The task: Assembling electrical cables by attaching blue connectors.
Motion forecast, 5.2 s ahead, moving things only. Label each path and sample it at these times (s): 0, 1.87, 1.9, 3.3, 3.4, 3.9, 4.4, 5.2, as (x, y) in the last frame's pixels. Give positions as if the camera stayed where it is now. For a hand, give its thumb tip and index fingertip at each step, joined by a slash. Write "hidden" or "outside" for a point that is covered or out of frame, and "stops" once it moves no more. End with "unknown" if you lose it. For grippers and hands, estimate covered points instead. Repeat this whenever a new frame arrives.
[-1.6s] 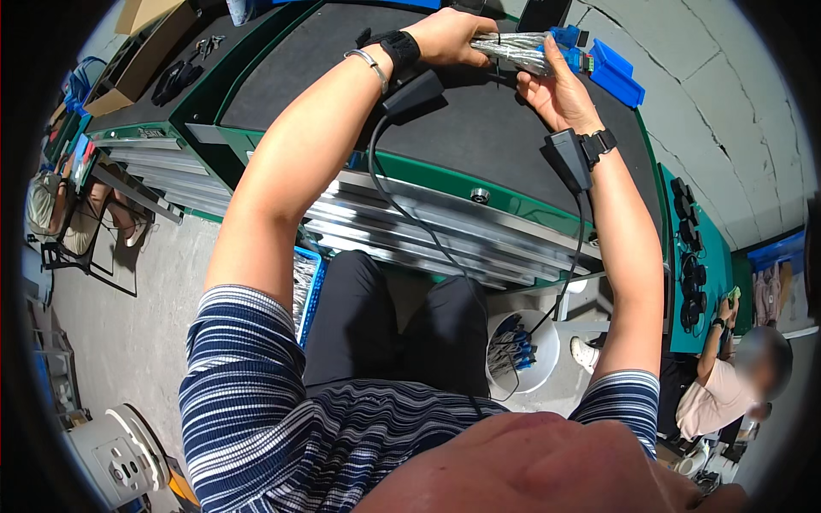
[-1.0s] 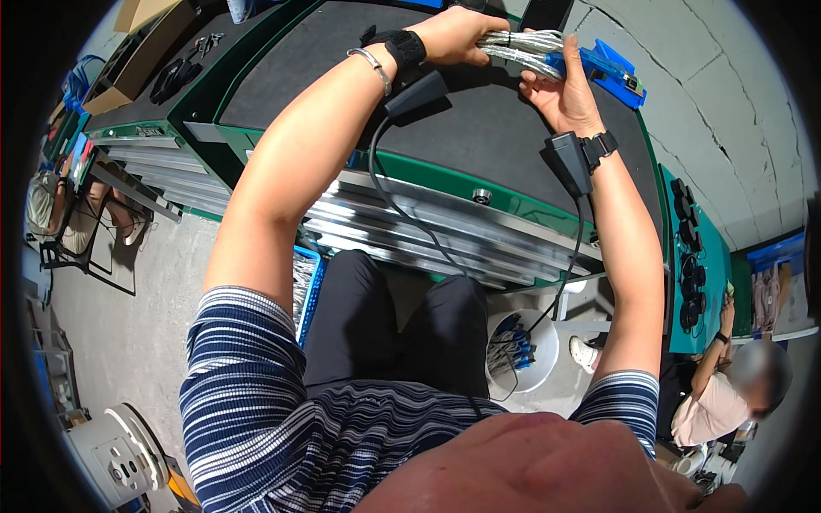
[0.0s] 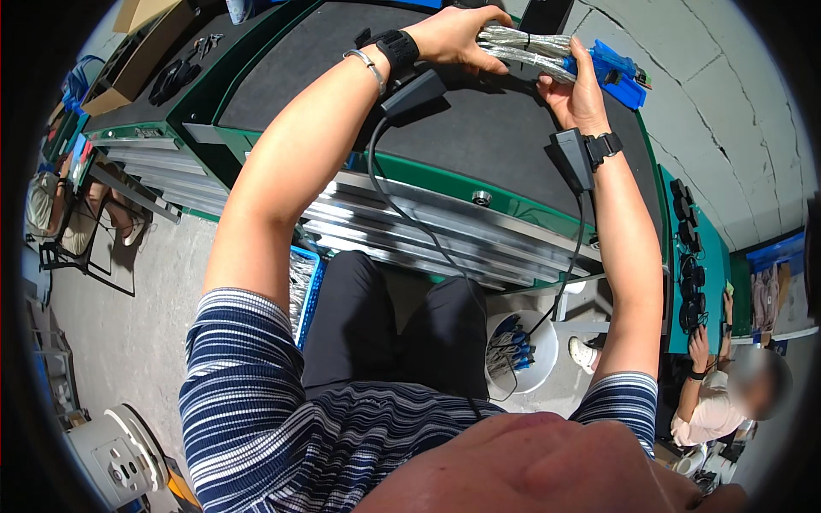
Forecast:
bunch of silver cables with blue connectors: (536, 51) (529, 59) (529, 59) (510, 37) (510, 38) (506, 35) (528, 40) (529, 42)
left hand: (503, 70)/(510, 25) (481, 71)/(504, 39) (480, 73)/(503, 42) (477, 63)/(477, 52) (477, 61)/(477, 49) (470, 57)/(471, 43) (482, 53)/(487, 31) (508, 67)/(496, 58)
right hand: (575, 41)/(559, 45) (553, 45)/(535, 45) (551, 45)/(533, 45) (556, 48)/(529, 50) (555, 49)/(529, 49) (532, 63)/(516, 47) (580, 39)/(536, 39) (565, 56)/(543, 46)

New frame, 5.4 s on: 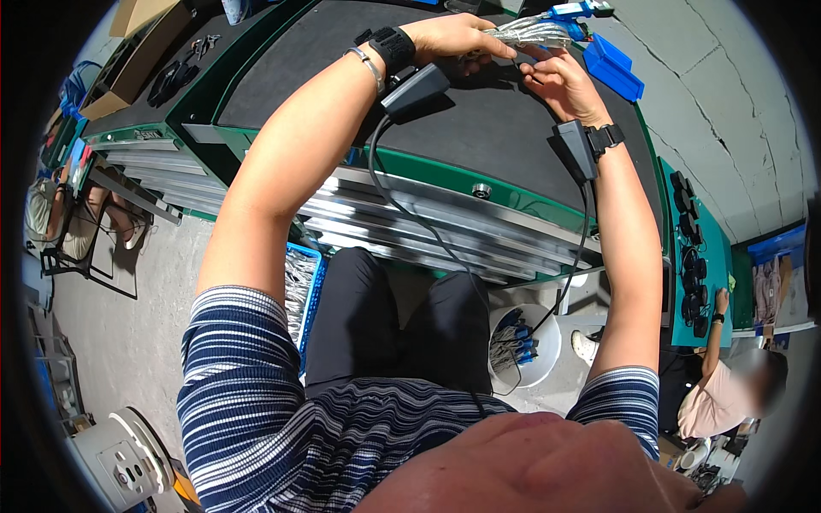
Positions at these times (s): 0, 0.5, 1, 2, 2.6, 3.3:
bunch of silver cables with blue connectors: (530, 31) (514, 41) (510, 37) (513, 44) (514, 42) (535, 43)
left hand: (514, 57)/(498, 59) (509, 58)/(491, 72) (507, 51)/(489, 69) (508, 53)/(490, 72) (507, 50)/(491, 68) (507, 82)/(512, 45)
right hand: (540, 60)/(528, 45) (544, 49)/(528, 49) (540, 46)/(527, 44) (544, 52)/(531, 51) (545, 48)/(531, 51) (567, 32)/(544, 28)

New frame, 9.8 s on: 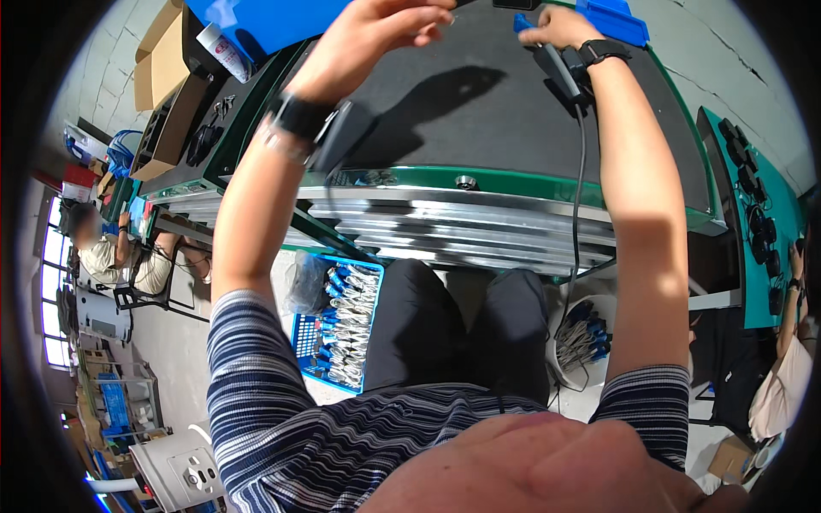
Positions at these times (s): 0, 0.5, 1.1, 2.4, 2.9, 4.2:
single coiled silver cable with blue connector: (539, 36) (489, 7) (469, 9) (455, 25) (447, 19) (439, 15)
left hand: (430, 22)/(436, 10) (459, 1)/(481, 27) (470, 26)/(460, 14) (476, 17)/(483, 21) (494, 46)/(489, 57) (478, 39)/(458, 58)
right hand: (526, 35)/(542, 27) outside outside outside outside outside

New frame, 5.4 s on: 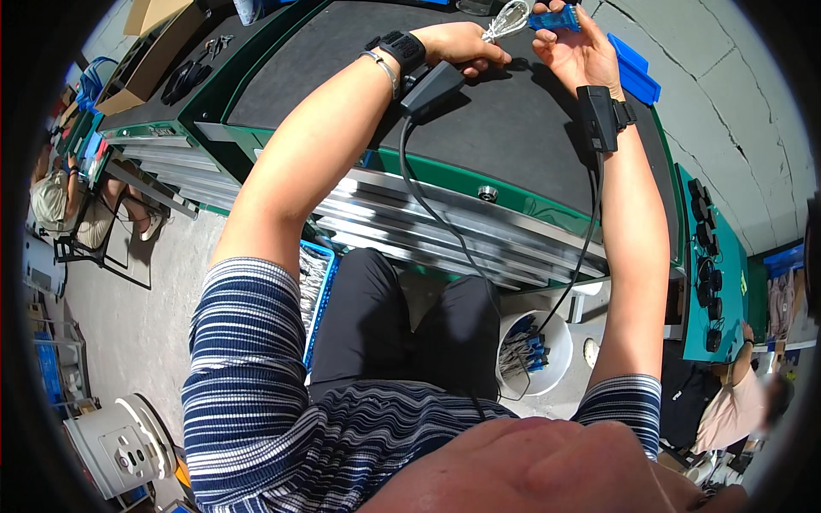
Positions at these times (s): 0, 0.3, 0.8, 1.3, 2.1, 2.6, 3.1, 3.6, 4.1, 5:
single coiled silver cable with blue connector: (502, 26) (504, 27) (506, 28) (505, 28) (507, 18) (512, 28) (519, 29) stops
right hand: (583, 7)/(560, 6) (584, 4)/(564, 14) (585, 5)/(562, 10) (590, 6)/(559, 10) (561, 14)/(547, 16) (540, 9)/(524, 15) (555, 6)/(539, 12) (564, 6)/(550, 10) (560, 8)/(545, 19) (558, 5)/(539, 23)

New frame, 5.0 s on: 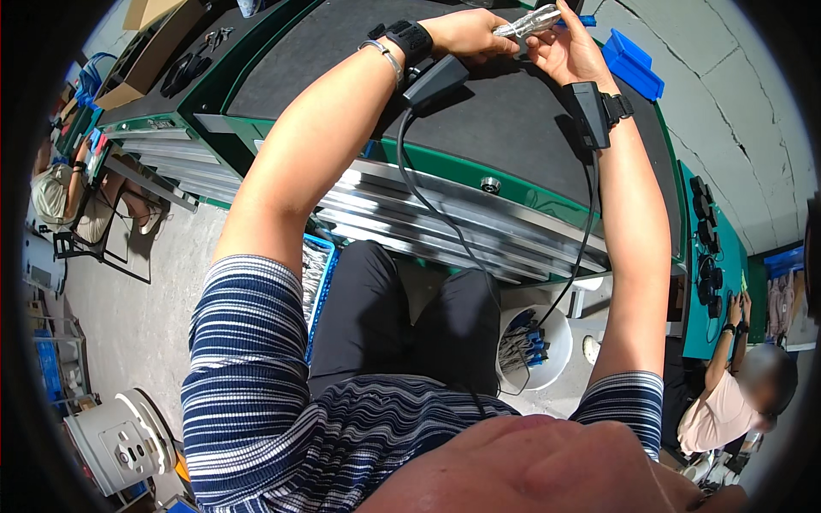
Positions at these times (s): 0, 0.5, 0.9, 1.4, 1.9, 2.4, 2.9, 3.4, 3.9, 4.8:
left hand: (519, 54)/(508, 55) (523, 52)/(515, 44) (515, 58)/(515, 57) (522, 52)/(522, 53) (522, 62)/(506, 62) (524, 56)/(516, 64) (519, 51)/(506, 51) (529, 46)/(509, 57) (521, 36)/(506, 45) (522, 40)/(500, 47)
right hand: outside/(543, 16) (563, 2)/(539, 3) (559, 3)/(534, 5) (557, 4)/(535, 4) (551, 10)/(530, 15) (559, 4)/(539, 8) (547, 7)/(533, 16) (568, 1)/(552, 11) (553, 8)/(546, 10) (549, 13)/(546, 6)

